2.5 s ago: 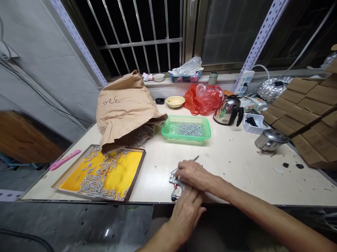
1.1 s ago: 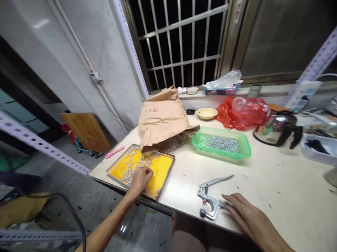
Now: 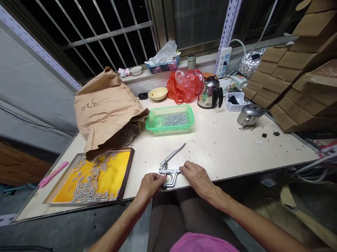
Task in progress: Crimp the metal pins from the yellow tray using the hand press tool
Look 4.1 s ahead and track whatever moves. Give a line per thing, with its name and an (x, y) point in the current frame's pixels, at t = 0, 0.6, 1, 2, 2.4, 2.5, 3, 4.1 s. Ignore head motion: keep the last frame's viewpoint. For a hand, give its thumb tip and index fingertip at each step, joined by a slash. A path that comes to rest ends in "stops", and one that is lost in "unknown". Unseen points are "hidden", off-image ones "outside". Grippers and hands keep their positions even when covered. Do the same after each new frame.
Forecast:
silver hand press tool: (172, 172) (172, 172) (172, 171) (183, 168) (183, 168) (183, 168) (174, 164) (172, 169)
left hand: (168, 176)/(165, 183) (170, 179)/(163, 187) (170, 179)/(162, 187) (182, 173)/(185, 164) (185, 171)/(182, 173) (185, 169)/(182, 172) (188, 171)/(190, 162) (155, 180)/(158, 175)
right hand: (186, 171)/(183, 174) (181, 174)/(177, 154) (181, 176)/(176, 154) (186, 173)/(186, 164) (185, 171)/(187, 173) (184, 170)/(187, 171) (187, 150)/(185, 152) (180, 168)/(181, 169)

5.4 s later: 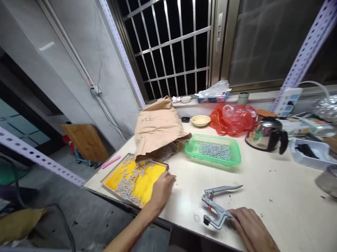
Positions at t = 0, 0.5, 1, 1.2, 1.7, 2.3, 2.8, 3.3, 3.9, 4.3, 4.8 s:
silver hand press tool: (221, 209) (216, 207) (211, 206) stops
small metal pin: hidden hidden hidden hidden hidden (146, 193) (131, 184) (139, 181) (143, 195) (148, 196) (140, 189)
left hand: (174, 179)/(177, 179) (144, 173)/(143, 175) (142, 174)/(144, 175) (142, 175)/(144, 177) (150, 178)/(146, 181) (145, 193)/(146, 193) (130, 185)/(131, 184) (138, 182)/(140, 182) (145, 190)/(146, 193) (144, 195)/(141, 205) (140, 187)/(140, 197)

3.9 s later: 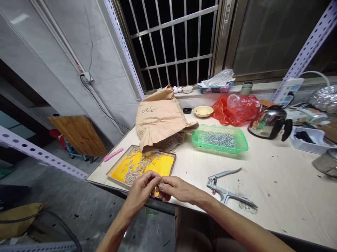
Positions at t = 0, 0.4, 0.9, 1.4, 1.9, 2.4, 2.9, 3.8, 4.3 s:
silver hand press tool: (225, 191) (225, 191) (225, 191) (225, 191) (225, 185) stops
small metal pin: (160, 183) (163, 184) (155, 178) (206, 187) (212, 183) (216, 188) stops
left hand: (161, 178)/(162, 182) (160, 184)/(156, 194) (155, 176)/(155, 186) (210, 187)/(208, 189) (215, 182)/(210, 186) (221, 187)/(211, 195) (226, 191)/(213, 196) (221, 190)/(212, 191) unknown
right hand: (159, 186)/(159, 195) (165, 184)/(168, 190) (158, 181)/(155, 184) (209, 189)/(204, 184) (242, 193)/(237, 186) (245, 194)/(238, 190) (246, 195)/(240, 192) stops

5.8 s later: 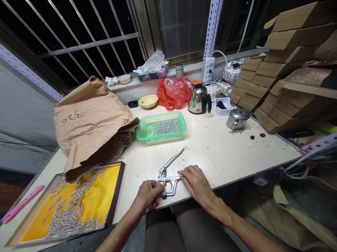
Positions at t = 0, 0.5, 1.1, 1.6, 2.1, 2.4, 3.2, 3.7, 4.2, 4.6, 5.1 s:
silver hand press tool: (172, 178) (172, 178) (172, 177) (172, 178) (176, 174) (180, 173) (184, 175) (172, 178) (174, 173) (167, 192) (168, 188)
left hand: (166, 185)/(162, 192) (166, 187)/(160, 193) (169, 186)/(162, 194) (169, 185)/(163, 193) (174, 182)/(175, 170) (177, 181)/(179, 165) (182, 178)/(182, 175) (198, 195)/(196, 180) (191, 229)/(190, 213) (80, 203)/(87, 199) (98, 182)/(103, 184)
right hand: (184, 177)/(178, 174) (188, 177)/(182, 175) (182, 186)/(174, 157) (182, 184)/(179, 165) (181, 182)/(181, 169) (188, 184)/(185, 166) (187, 178)/(188, 174) (184, 156)/(185, 158) (165, 197)/(165, 202) (153, 187)/(152, 189) (161, 135)/(164, 130)

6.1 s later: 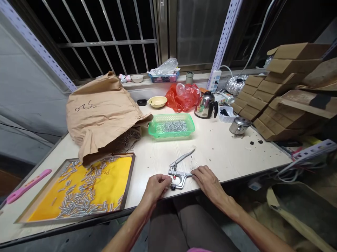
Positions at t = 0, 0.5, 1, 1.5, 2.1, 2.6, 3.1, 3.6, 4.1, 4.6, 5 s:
silver hand press tool: (182, 173) (183, 172) (183, 172) (181, 173) (188, 168) (191, 170) (189, 166) (178, 174) (183, 176) (181, 181) (181, 181)
left hand: (174, 177)/(171, 181) (180, 177)/(174, 183) (182, 179)/(174, 186) (179, 180)/(174, 187) (188, 175)/(190, 162) (190, 174)/(190, 170) (189, 173)/(190, 164) (196, 184)/(202, 178) (130, 190)/(135, 188) (100, 174)/(102, 176) (98, 172)/(104, 172)
right hand: (195, 175)/(191, 175) (196, 174)/(193, 174) (194, 179)/(189, 158) (192, 178)/(186, 158) (193, 176)/(190, 165) (196, 174)/(194, 170) (192, 169)/(192, 163) (185, 159)/(185, 161) (169, 186)/(169, 190) (174, 144)/(170, 142) (185, 155)/(182, 150)

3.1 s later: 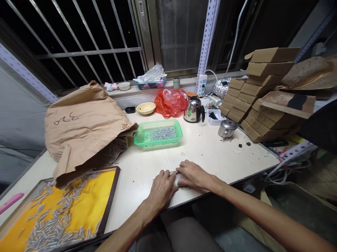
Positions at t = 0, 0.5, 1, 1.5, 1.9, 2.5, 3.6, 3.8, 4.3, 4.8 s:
silver hand press tool: (177, 179) (165, 189) (170, 190) (164, 200) (164, 200) (167, 187) (168, 186) (168, 186) (168, 187) (176, 182)
left hand: (176, 187)/(177, 176) (183, 200)/(189, 192) (107, 217)/(115, 211) (78, 197)/(81, 199) (76, 195)/(84, 193) (161, 193)/(156, 202) (165, 197)/(161, 204) (166, 197)/(161, 204) (164, 196)/(160, 206) (177, 187)/(176, 171)
right hand: (179, 182)/(179, 176) (173, 172)/(173, 173) (156, 203)/(155, 208) (154, 160)/(150, 157) (170, 168)/(167, 163) (181, 183)/(179, 184) (178, 193)/(171, 167) (179, 190)/(166, 164) (177, 188)/(176, 174) (182, 190)/(178, 173)

